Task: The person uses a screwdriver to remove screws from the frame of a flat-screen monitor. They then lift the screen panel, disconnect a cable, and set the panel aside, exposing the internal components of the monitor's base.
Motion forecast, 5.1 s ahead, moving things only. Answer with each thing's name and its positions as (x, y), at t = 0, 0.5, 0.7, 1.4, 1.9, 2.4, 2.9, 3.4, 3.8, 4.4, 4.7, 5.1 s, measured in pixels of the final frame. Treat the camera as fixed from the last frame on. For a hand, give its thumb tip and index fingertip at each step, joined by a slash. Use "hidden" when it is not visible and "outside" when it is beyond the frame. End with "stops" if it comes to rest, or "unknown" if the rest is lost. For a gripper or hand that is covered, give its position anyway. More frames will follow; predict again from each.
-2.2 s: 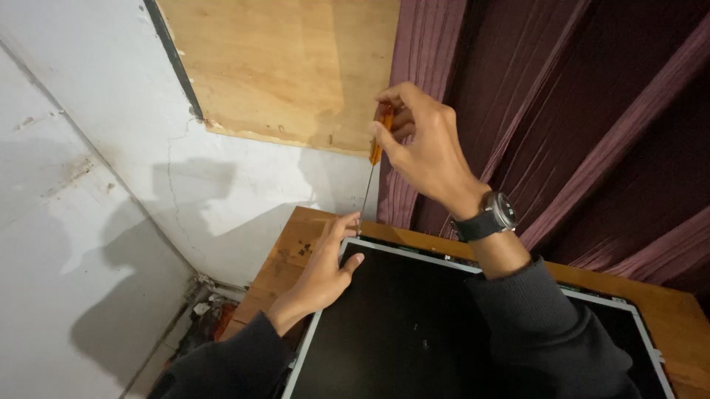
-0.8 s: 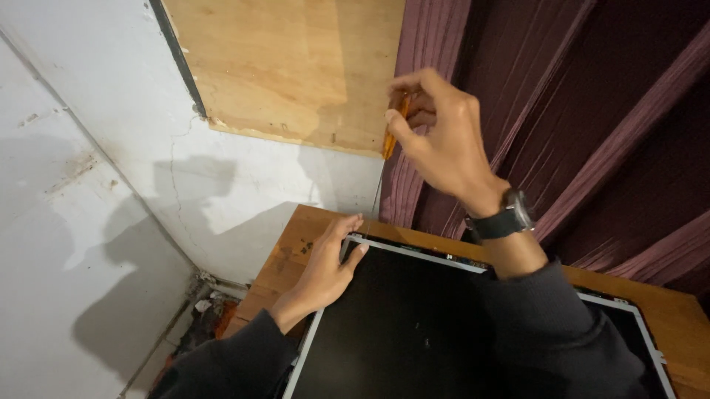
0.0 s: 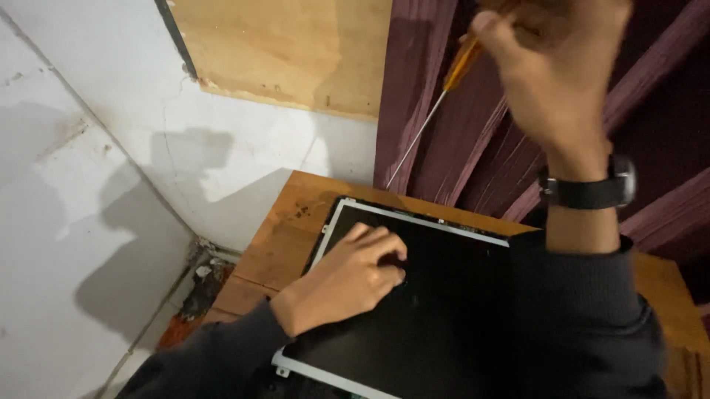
orange-handled screwdriver: (456, 73) (403, 98) (377, 110) (341, 138) (342, 138) (331, 140) (328, 142) (318, 146) stops
left hand: (397, 274)/(395, 277) (380, 271)/(387, 269) (311, 216)/(317, 196) (325, 227)/(328, 221) (325, 226)/(328, 220) (321, 228)/(325, 223) (321, 230)/(326, 224) (321, 228)/(325, 226) (323, 228)/(325, 226) (322, 229)/(329, 209) stops

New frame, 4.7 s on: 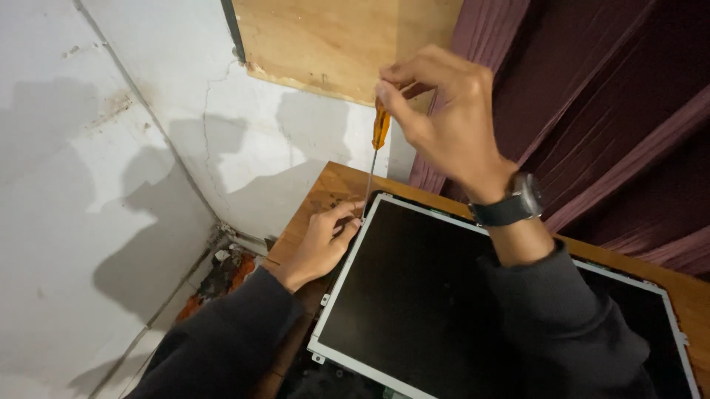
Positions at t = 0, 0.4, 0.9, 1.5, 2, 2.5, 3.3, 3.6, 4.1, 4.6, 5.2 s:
left hand: (358, 221)/(367, 202) (356, 221)/(365, 202) (357, 220)/(367, 199) (357, 219)/(366, 200) (356, 219)/(367, 197) (358, 219)/(357, 218) (359, 219)/(359, 219) (357, 219)/(358, 219) (358, 218)/(358, 219) (358, 219)/(358, 220) (357, 222)/(364, 209)
right hand: (378, 78)/(385, 82) (378, 81)/(385, 74) (372, 83)/(382, 80) (384, 84)/(382, 71) (386, 82)/(385, 58) (388, 81)/(386, 75) (379, 85)/(382, 70) (374, 86)/(381, 78) (381, 85)/(383, 71) (385, 83)/(383, 68) (377, 87)/(379, 74)

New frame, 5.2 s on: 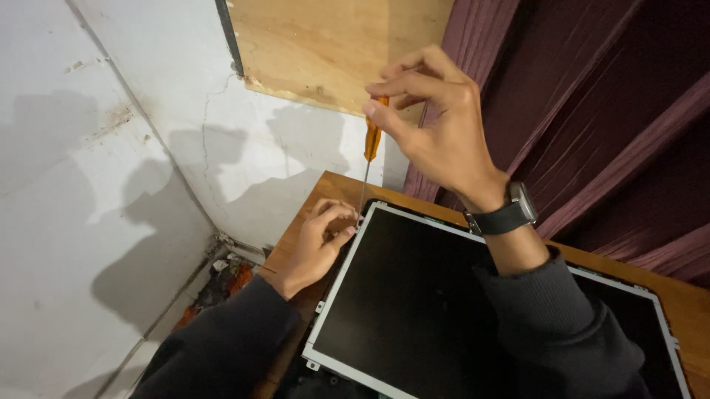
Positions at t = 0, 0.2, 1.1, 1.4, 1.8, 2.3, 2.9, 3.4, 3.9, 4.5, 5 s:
right hand: (367, 103)/(369, 91) (378, 100)/(372, 84) (374, 100)/(375, 93) (371, 104)/(373, 95) (371, 101)/(377, 97) (389, 100)/(379, 86) (373, 102)/(375, 96) (389, 99)/(380, 85) (376, 102)/(379, 96) (388, 99)/(381, 87) (373, 104)/(377, 93)

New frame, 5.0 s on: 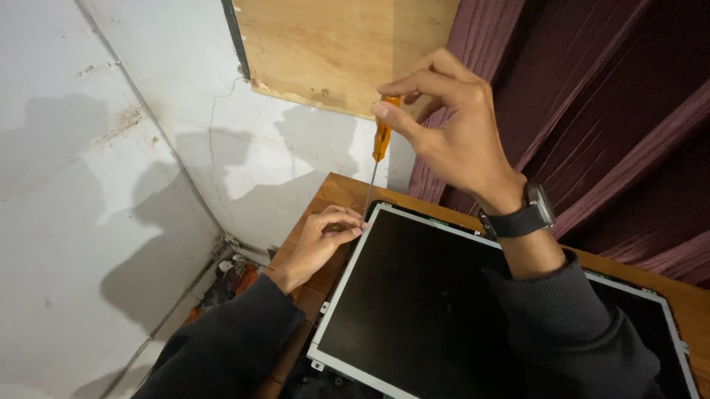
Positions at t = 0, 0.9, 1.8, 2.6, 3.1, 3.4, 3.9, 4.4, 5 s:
orange-handled screwdriver: (380, 147) (382, 146) (385, 144) (385, 143) (383, 148) (387, 147) (385, 146) (386, 144) (532, 88)
left hand: (360, 232)/(367, 229) (361, 233)/(366, 229) (361, 233)/(366, 229) (361, 234)/(365, 230) (360, 233)/(367, 229) (360, 233)/(366, 230) (362, 234)/(365, 229) (363, 231)/(364, 228) (442, 311)/(448, 309)
right hand: (378, 106)/(381, 96) (388, 101)/(385, 78) (395, 98)/(387, 86) (397, 99)/(389, 89) (390, 103)/(386, 95) (397, 103)/(390, 88) (389, 105)/(383, 94) (383, 111)/(389, 90) (579, 6)/(604, 24)

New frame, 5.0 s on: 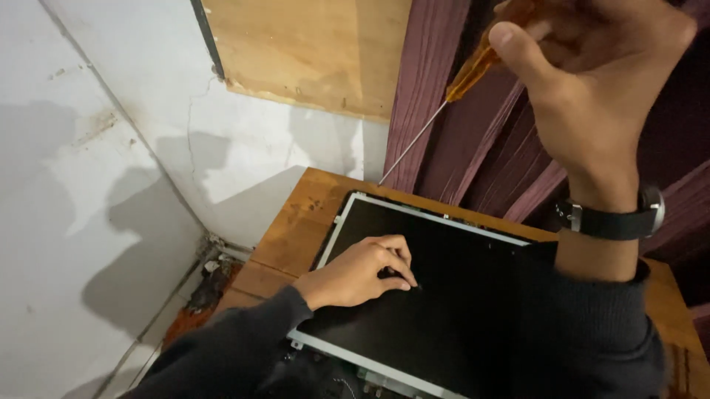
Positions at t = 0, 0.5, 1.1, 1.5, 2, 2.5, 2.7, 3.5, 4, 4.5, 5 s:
orange-handled screwdriver: (464, 80) (385, 137) (300, 198) (301, 202) (297, 206) (293, 210) (288, 215) (298, 222) (292, 231) (293, 226) (292, 220)
left hand: (410, 288)/(416, 286) (365, 272)/(359, 267) (303, 283)/(307, 279) (305, 286)/(308, 284) (304, 288)/(307, 286) (304, 289)/(307, 285) (303, 291)/(306, 287) (306, 296)/(305, 290) (306, 295)/(302, 290) (301, 289)/(302, 283) (299, 290)/(316, 260)
right hand: (494, 8)/(514, 24) (388, 85)/(402, 58) (293, 167)/(297, 140) (292, 171)/(294, 147) (288, 175)/(287, 151) (281, 177)/(283, 154) (274, 173)/(276, 157) (277, 184)/(309, 170) (262, 193)/(289, 185) (271, 187)/(286, 179) (280, 180)/(281, 163)

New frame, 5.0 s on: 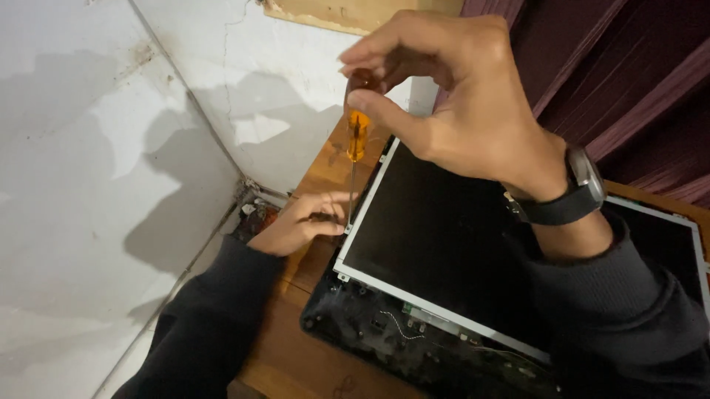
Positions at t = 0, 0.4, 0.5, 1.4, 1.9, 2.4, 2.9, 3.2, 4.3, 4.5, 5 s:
left hand: (342, 231)/(359, 203) (343, 231)/(352, 220) (343, 232)/(352, 222) (344, 233)/(348, 227) (344, 231)/(348, 227) (346, 232)/(341, 238) (345, 231)/(337, 239) (345, 231)/(337, 240) (345, 232)/(338, 237) stops
right hand: (344, 94)/(348, 73) (348, 95)/(357, 80) (349, 100)/(354, 83) (340, 115)/(352, 104) (340, 108)/(357, 103) (348, 104)/(357, 91) (349, 105)/(347, 87) (350, 103)/(350, 88) (335, 110)/(345, 101) (348, 101)/(344, 85) (348, 109)/(353, 90)

